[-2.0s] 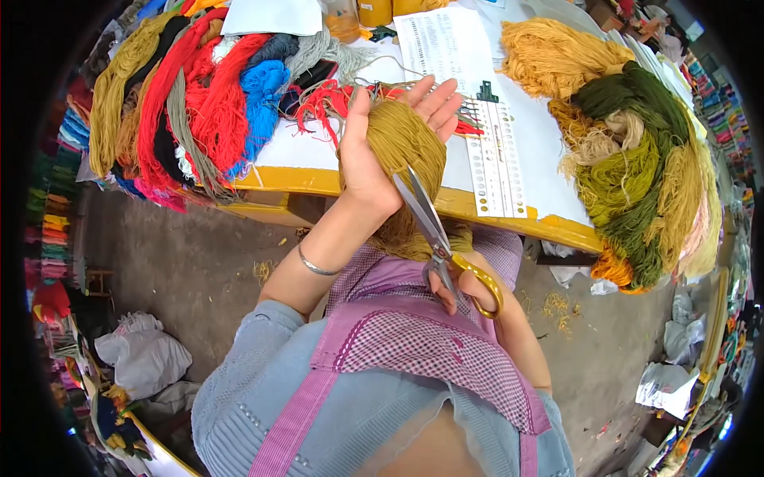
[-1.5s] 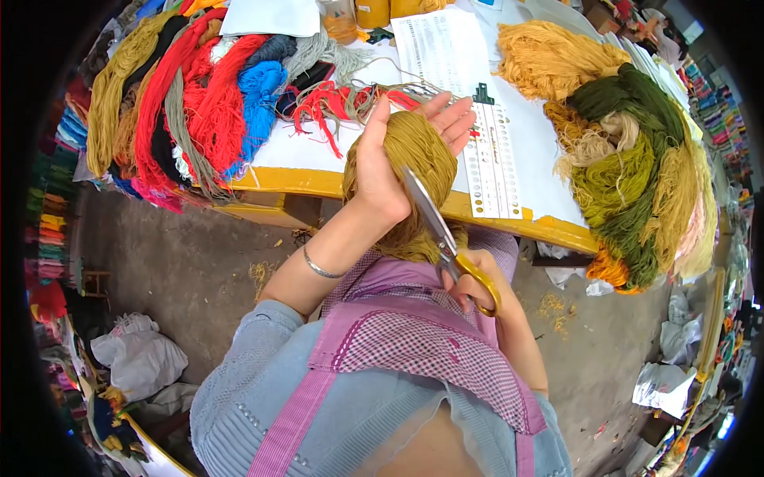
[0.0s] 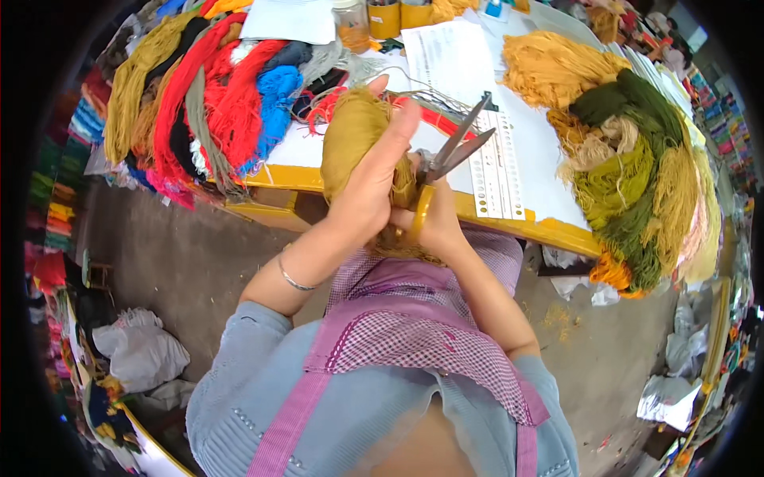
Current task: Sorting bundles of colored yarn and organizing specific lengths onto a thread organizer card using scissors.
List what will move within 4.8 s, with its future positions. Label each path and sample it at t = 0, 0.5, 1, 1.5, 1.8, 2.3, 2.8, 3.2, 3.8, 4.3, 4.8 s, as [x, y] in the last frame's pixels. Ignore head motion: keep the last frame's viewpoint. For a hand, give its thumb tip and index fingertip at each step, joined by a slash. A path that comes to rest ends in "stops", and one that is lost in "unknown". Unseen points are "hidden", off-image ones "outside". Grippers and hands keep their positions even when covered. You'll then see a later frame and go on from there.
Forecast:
olive-gold yarn skein: [361, 161] [401, 148] [472, 190] [403, 166] [385, 175] [396, 177] [417, 187] [426, 183] [428, 122] [415, 168] [417, 177]
gold-handled scissors: [430, 176] [507, 125] [568, 155] [519, 155] [545, 161] [520, 140] [607, 149] [564, 174] [442, 214] [454, 204] [461, 216]
left hand: [403, 110]/[393, 84] [366, 195]/[373, 114] [424, 213]/[469, 148] [275, 105]/[364, 76] [275, 105]/[356, 71] [346, 83]/[379, 79] [398, 130]/[412, 90] [385, 74]/[437, 82] [458, 54]/[454, 27] [403, 162]/[429, 167] [455, 204]/[472, 196]
right hand: [396, 206]/[408, 168] [490, 176]/[468, 174] [562, 188]/[516, 186] [467, 180]/[470, 168] [476, 178]/[487, 152] [445, 163]/[466, 161] [533, 145]/[536, 153] [509, 186]/[529, 173] [507, 218]/[374, 247] [464, 222]/[413, 234] [461, 223]/[431, 249]

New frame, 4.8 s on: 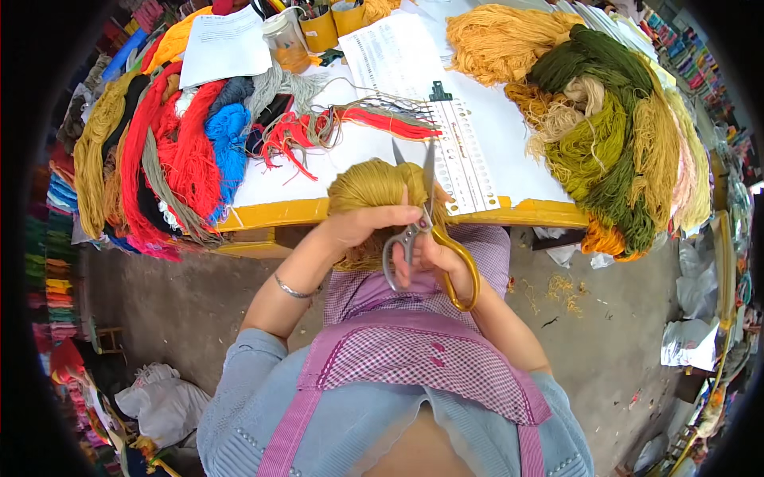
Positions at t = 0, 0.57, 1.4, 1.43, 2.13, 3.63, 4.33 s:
olive-gold yarn skein: [372, 193] [378, 194] [366, 202] [367, 201] [327, 190] [429, 278] [397, 254]
gold-handled scissors: [425, 224] [430, 224] [497, 94] [497, 92] [473, 74] stops
left hand: [415, 214]/[435, 198] [415, 219]/[421, 200] [398, 218]/[404, 203] [398, 217]/[402, 204] [364, 233]/[372, 233] [355, 250]/[356, 251] [237, 292]/[230, 292]
right hand: [426, 231]/[403, 262] [448, 220]/[423, 274] [496, 111]/[518, 104] [494, 107]/[515, 99] [385, 87]/[376, 100] [506, 311]/[510, 302] [483, 244]/[454, 243]

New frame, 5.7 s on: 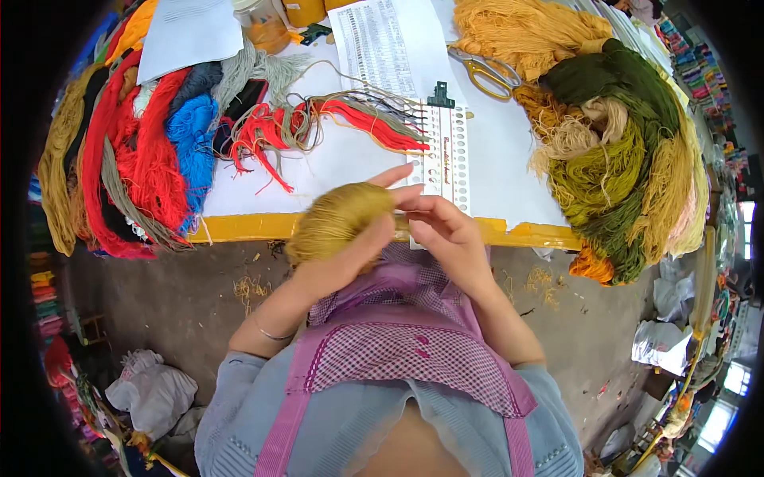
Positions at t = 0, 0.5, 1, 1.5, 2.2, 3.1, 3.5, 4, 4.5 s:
olive-gold yarn skein: [340, 223] [349, 217] [343, 205] [232, 198] [337, 200] [351, 188] [224, 210] [327, 199] [348, 201]
white thread organizer card: [444, 157] [444, 157] [444, 157] [444, 157] [437, 169] [429, 172] [429, 170] [416, 172] [416, 172]
single olive-gold yarn strand: hidden hidden [424, 184] [465, 192] [506, 201] [503, 206] [307, 145] hidden hidden
left hand: [380, 216]/[410, 188] [411, 210]/[432, 177] [400, 187]/[422, 179] [219, 137]/[231, 132] [400, 168]/[410, 170] [417, 180]/[431, 178] [189, 128]/[198, 125] [269, 139]/[371, 125] [313, 140]/[390, 143]
right hand: [416, 224]/[412, 213] [415, 212]/[414, 215] [432, 190]/[427, 191] [674, 227]/[672, 229] [431, 173]/[433, 174] [410, 188]/[433, 156] [407, 187]/[429, 160] [367, 173]/[363, 173] [432, 161]/[425, 170]

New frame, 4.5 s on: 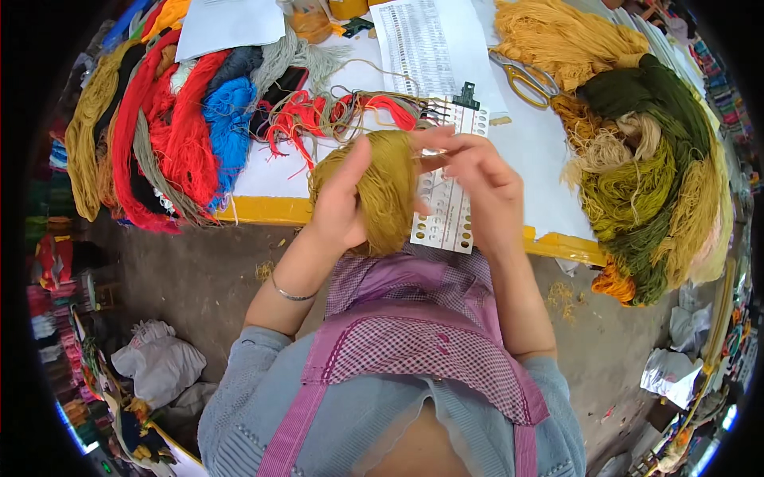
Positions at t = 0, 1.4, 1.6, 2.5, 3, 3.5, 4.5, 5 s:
olive-gold yarn skein: [380, 188] [373, 178] [373, 180] [375, 183] [380, 181] [380, 181] [386, 176] [416, 191]
white thread organizer card: [449, 191] [457, 185] [454, 187] [456, 191] [459, 193] [459, 188] [474, 186] [479, 188]
left hand: [349, 125]/[426, 135] [443, 166]/[453, 162] [445, 169]/[452, 164] [448, 174]/[453, 168] [452, 179]/[456, 177] [452, 174]/[456, 170] [435, 162]/[439, 163] [482, 192]/[489, 182]
right hand: [466, 156]/[459, 166] [464, 174]/[467, 170] [462, 176]/[466, 172] [464, 178]/[466, 178] [472, 170]/[470, 169] [470, 171]/[470, 171] [454, 191]/[476, 172] [469, 200]/[498, 163]

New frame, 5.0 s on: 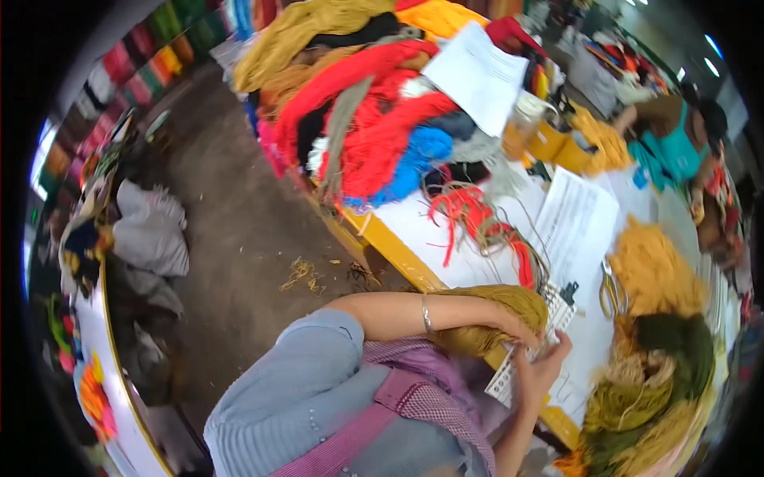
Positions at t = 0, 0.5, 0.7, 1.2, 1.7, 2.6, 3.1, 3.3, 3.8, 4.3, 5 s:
olive-gold yarn skein: [489, 316] [472, 279] [381, 224] [407, 307] [434, 365] [477, 372] [507, 371] [463, 379] [417, 319] [374, 288] [411, 293]
left hand: [534, 346]/[541, 341] [498, 262]/[510, 258] [402, 150]/[408, 142] [351, 192]/[483, 165] [454, 287]/[454, 317] [395, 280]/[420, 328] [499, 341]/[492, 383] [489, 314]/[483, 389] [441, 277]/[485, 307] [369, 281]/[384, 253] [396, 272]/[406, 254]
right hand: [522, 346]/[557, 332] [527, 342]/[555, 327] [528, 334]/[551, 323] [389, 378]/[397, 349] [417, 386]/[427, 385] [489, 419]/[499, 413] [530, 451]/[579, 428] [461, 399]/[481, 354] [418, 358]/[348, 331] [393, 284]/[393, 240] [436, 271]/[445, 257]

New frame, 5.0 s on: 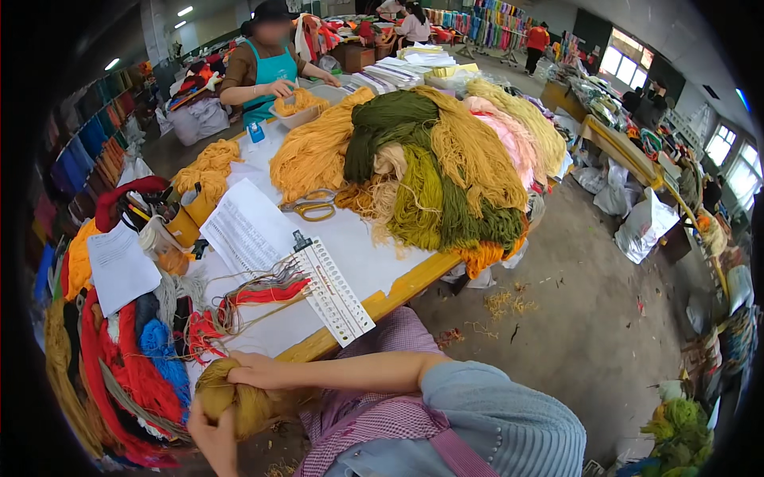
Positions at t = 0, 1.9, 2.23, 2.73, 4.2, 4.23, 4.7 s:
olive-gold yarn skein: [245, 399] [395, 83] [400, 87] [397, 89] [341, 117] stops
golden-orange yarn bundle: [313, 155] [313, 155] [326, 143] [302, 153] [288, 152] [286, 152] [277, 159]
left hand: [222, 405]/[212, 392] [317, 180]/[312, 146] [324, 160]/[331, 129] [279, 167]/[292, 145] [275, 127]/[289, 120] [273, 128]/[287, 119] [259, 148]/[259, 136]
right hand: [228, 375]/[227, 361] [399, 67]/[398, 66] [405, 65]/[403, 68] [396, 71]/[396, 76] [310, 154]/[293, 128] [308, 151]/[292, 127] [289, 146]/[278, 124]

